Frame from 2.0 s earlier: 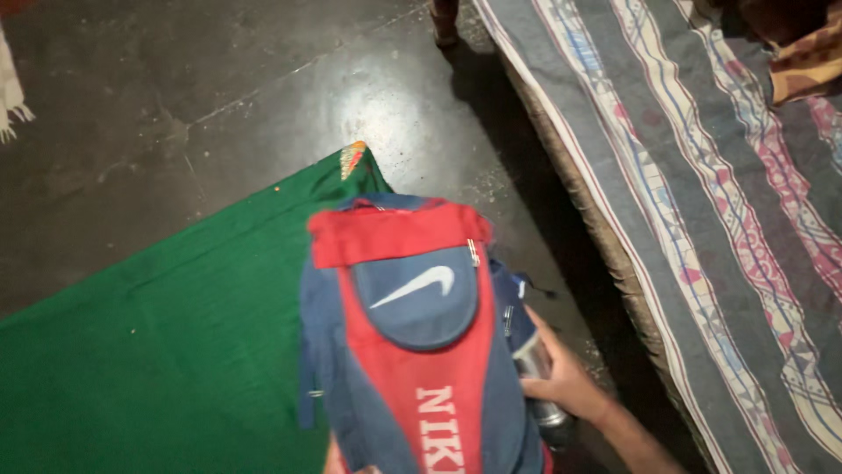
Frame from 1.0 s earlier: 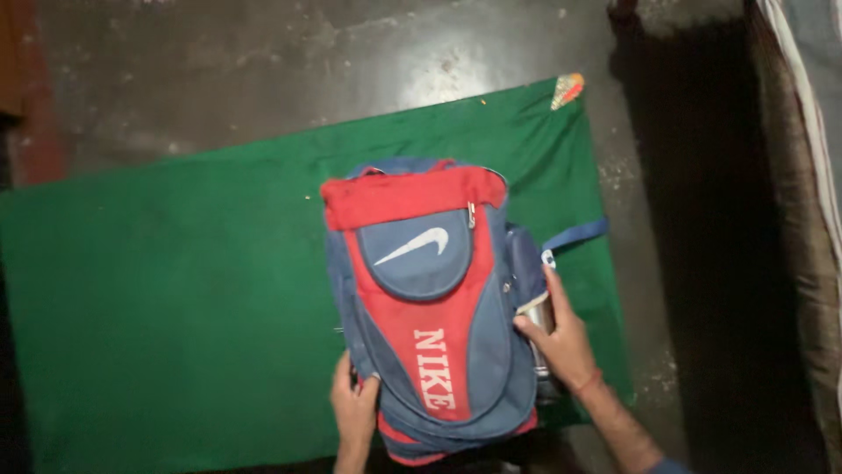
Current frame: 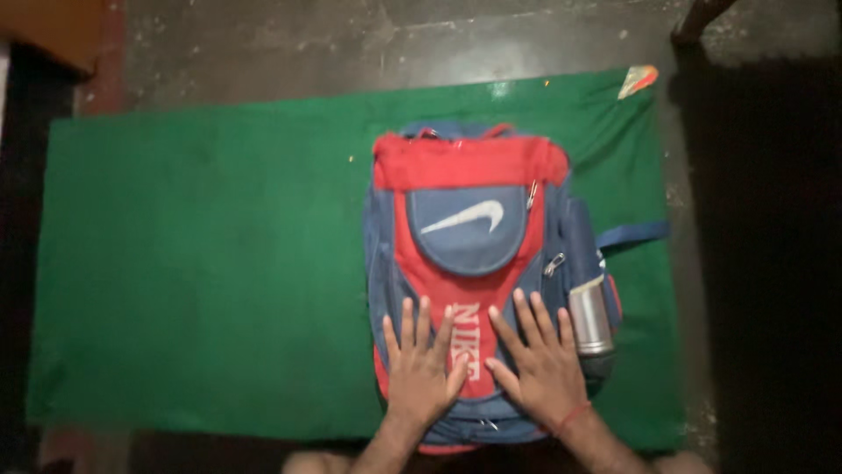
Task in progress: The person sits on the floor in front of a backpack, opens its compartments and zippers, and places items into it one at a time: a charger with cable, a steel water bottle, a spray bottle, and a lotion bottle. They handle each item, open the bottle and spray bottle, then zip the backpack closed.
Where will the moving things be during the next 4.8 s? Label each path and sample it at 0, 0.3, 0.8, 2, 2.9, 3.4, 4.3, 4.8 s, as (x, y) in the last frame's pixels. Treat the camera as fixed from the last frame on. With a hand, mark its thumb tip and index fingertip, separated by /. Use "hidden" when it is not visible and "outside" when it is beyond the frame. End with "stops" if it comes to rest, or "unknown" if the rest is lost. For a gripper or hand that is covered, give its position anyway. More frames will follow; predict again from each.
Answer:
red and blue Nike backpack: (476, 283) (469, 278) (485, 263) (485, 263) (497, 289) (487, 329) stops
left hand: (467, 355)/(448, 305) (467, 345)/(444, 297) outside (454, 399)/(429, 353) (444, 316)/(424, 296) (422, 354)/(395, 321) (386, 432)/(378, 410) (454, 449)/(451, 434)
right hand: (486, 361)/(492, 307) (489, 349)/(498, 302) outside (548, 400)/(562, 378) (595, 316)/(644, 283) (615, 371)/(648, 338) (562, 412)/(571, 395) (487, 460)/(490, 445)

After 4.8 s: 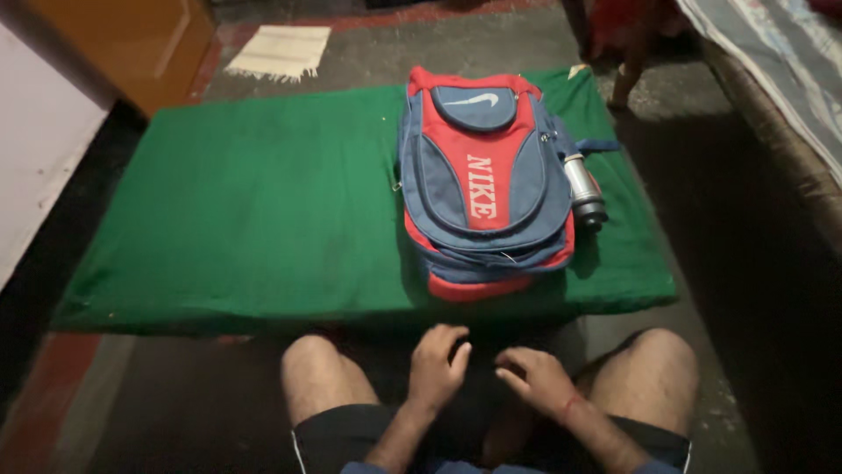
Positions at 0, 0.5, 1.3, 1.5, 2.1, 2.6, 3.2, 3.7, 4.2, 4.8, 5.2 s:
left hand: (465, 345)/(462, 330) (481, 284)/(465, 242) (509, 207)/(491, 166) (509, 207)/(491, 167) (511, 200)/(495, 169) (514, 230)/(495, 241) (504, 242)/(511, 260) (498, 254)/(487, 265) (416, 204)/(400, 210) (418, 151)/(406, 155) (452, 264)/(428, 231)
right hand: (499, 370)/(500, 359) (512, 287)/(517, 281) (540, 149)/(542, 141) (544, 148)/(546, 149) (517, 244)/(525, 246) (513, 240)/(519, 244) (518, 233)/(519, 240) (512, 229)/(519, 248) (524, 234)/(527, 250) (518, 235)/(521, 254) (525, 225)/(519, 234)

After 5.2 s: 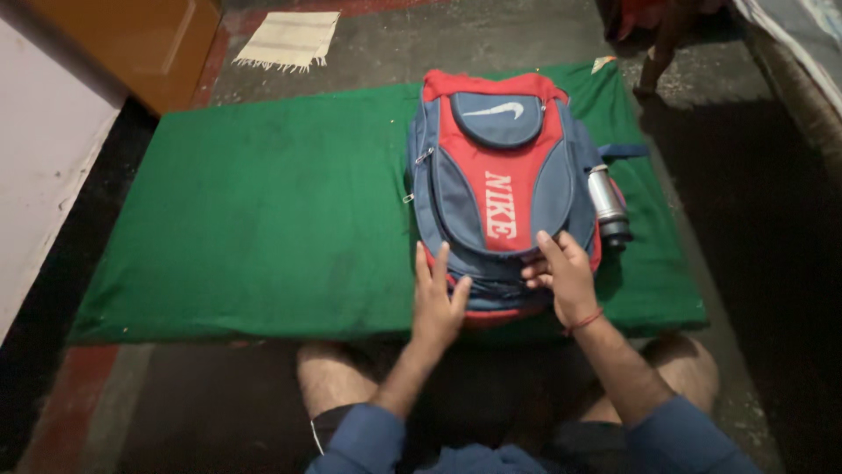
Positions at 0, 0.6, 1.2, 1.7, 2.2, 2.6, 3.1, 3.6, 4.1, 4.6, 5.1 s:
red and blue Nike backpack: (500, 192) (502, 197) (505, 199) (501, 195) (502, 197) (502, 199) (504, 204) (504, 214) (501, 197) (508, 195) (501, 190)
left hand: (466, 276)/(441, 241) (509, 280)/(498, 238) (499, 200)/(485, 201) (397, 215)/(392, 193) (409, 191)/(406, 192) (413, 300)/(414, 297) (474, 321)/(466, 325) (466, 320)/(462, 316) (461, 313)/(465, 301) (462, 276)/(445, 276) (406, 177)/(409, 194)
right hand: (544, 235)/(537, 245) (526, 185)/(521, 188) (598, 252)/(595, 241) (570, 273)/(576, 256) (518, 326)/(536, 279) (525, 328)/(541, 277) (503, 334)/(506, 298) (471, 328)/(467, 317) (480, 317)/(478, 309) (616, 258)/(619, 249) (586, 186)/(588, 170)

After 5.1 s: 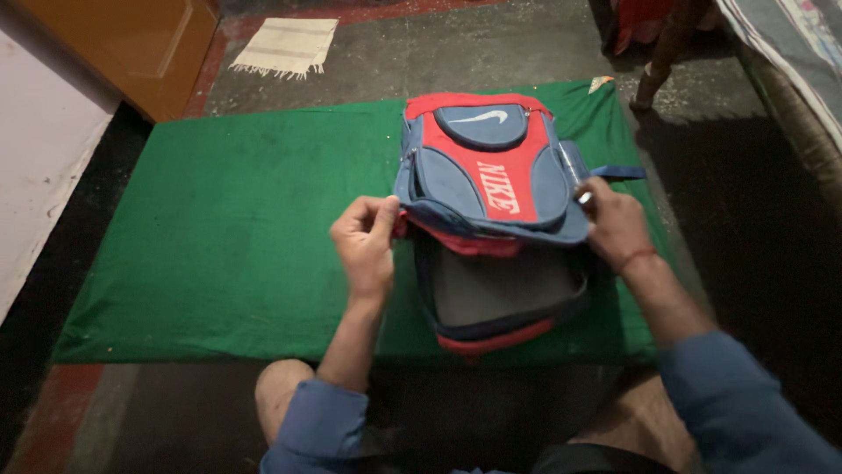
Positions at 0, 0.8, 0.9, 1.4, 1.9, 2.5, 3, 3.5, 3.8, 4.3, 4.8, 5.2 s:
white charger with cable: hidden hidden hidden hidden hidden (488, 181) (453, 228) (511, 200) (492, 200) (459, 201) (422, 201) (517, 310)
left hand: (396, 201)/(399, 219) (483, 305)/(467, 281) (489, 292)/(475, 256) (496, 299)/(485, 277) (475, 258)/(483, 220) (483, 147)/(466, 145) (470, 119)/(454, 119) (492, 175)/(473, 176) (488, 214)/(469, 212) (483, 215)/(470, 210) (480, 237)/(474, 216) (463, 246)/(458, 224)
right hand: (581, 209)/(583, 193) (537, 269)/(540, 249) (538, 269)/(539, 251) (539, 274)/(543, 274) (513, 287)/(516, 271) (516, 164)/(509, 153) (455, 192)/(459, 165) (499, 158)/(503, 144) (497, 162)/(497, 147) (480, 170)/(478, 153) (460, 221)/(451, 202) (525, 298)/(514, 278)

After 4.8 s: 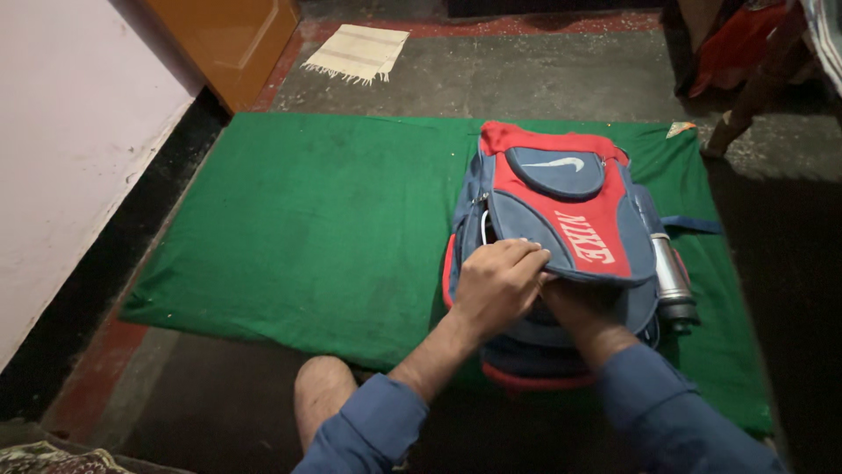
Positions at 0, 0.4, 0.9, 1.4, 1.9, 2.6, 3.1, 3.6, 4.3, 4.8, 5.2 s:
white charger with cable: (485, 226) (569, 353) (528, 365) (528, 361) (538, 379) (700, 454) (692, 319) (607, 162) outside outside outside
left hand: (547, 275)/(546, 254) (527, 281)/(527, 258) (535, 410)/(513, 355) (543, 426)/(552, 406) (551, 462)/(562, 454) (502, 458)/(486, 450) (491, 263)/(491, 265) (553, 83)/(574, 92) outside outside outside
right hand: (521, 253)/(514, 231) (580, 343)/(569, 319) outside (524, 454)/(527, 423) (548, 373)/(553, 329) (754, 447)/(743, 411) (745, 310)/(730, 296) (628, 147)/(630, 129) outside outside outside

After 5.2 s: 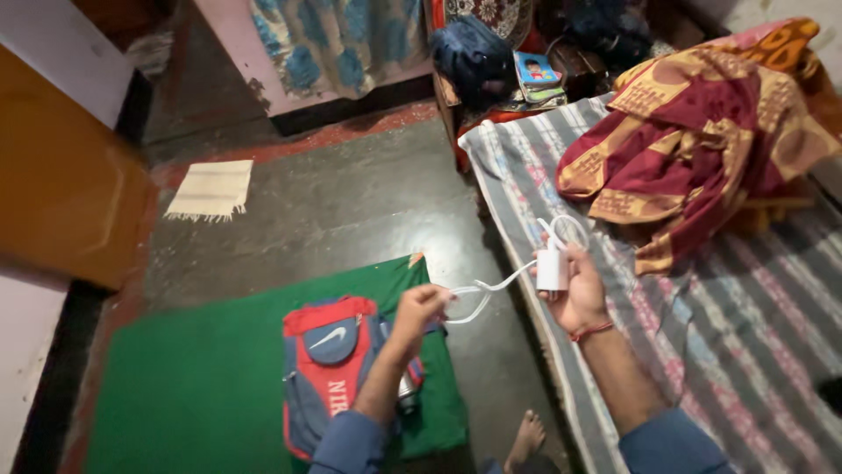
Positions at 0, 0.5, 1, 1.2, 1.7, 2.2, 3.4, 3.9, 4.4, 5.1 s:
white charger with cable: (545, 269) (518, 207) (421, 122) (399, 96) (339, 35) outside outside outside outside outside
left hand: (447, 296)/(453, 297) (460, 212)/(468, 204) (392, 111)/(396, 116) (380, 78)/(387, 79) (305, 72)/(303, 68) (237, 108)/(254, 114) outside outside outside outside
right hand: (570, 245)/(542, 236) (528, 184)/(514, 176) (419, 104)/(410, 103) (386, 82)/(379, 81) (355, 11)/(350, 10) outside outside outside outside outside

